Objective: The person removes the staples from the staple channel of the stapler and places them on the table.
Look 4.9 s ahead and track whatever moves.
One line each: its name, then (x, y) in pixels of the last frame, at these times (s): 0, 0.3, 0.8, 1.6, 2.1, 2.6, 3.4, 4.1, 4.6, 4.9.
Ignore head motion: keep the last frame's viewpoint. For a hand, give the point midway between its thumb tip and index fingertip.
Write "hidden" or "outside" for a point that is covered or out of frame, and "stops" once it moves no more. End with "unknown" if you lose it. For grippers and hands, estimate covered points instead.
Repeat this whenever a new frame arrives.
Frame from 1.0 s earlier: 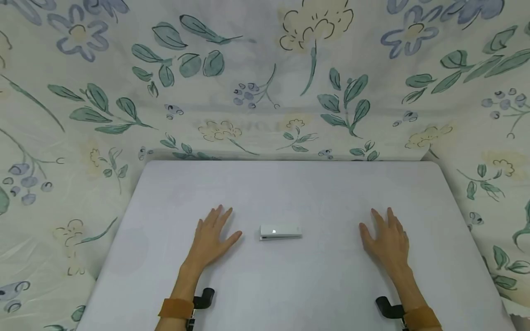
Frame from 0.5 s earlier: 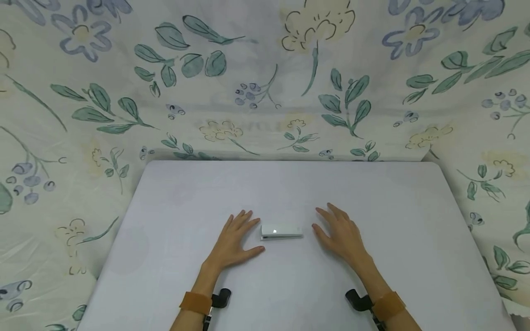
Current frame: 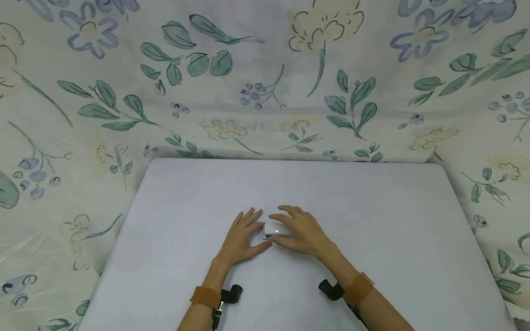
white stapler: (283, 230) (283, 229) (283, 229) (284, 230) (285, 230) (285, 229) (305, 231) (304, 231) (290, 232) (285, 231)
right hand: (258, 226) (249, 228) (252, 228) (252, 230) (257, 227) (268, 223) (326, 227) (326, 229) (291, 223) (269, 228)

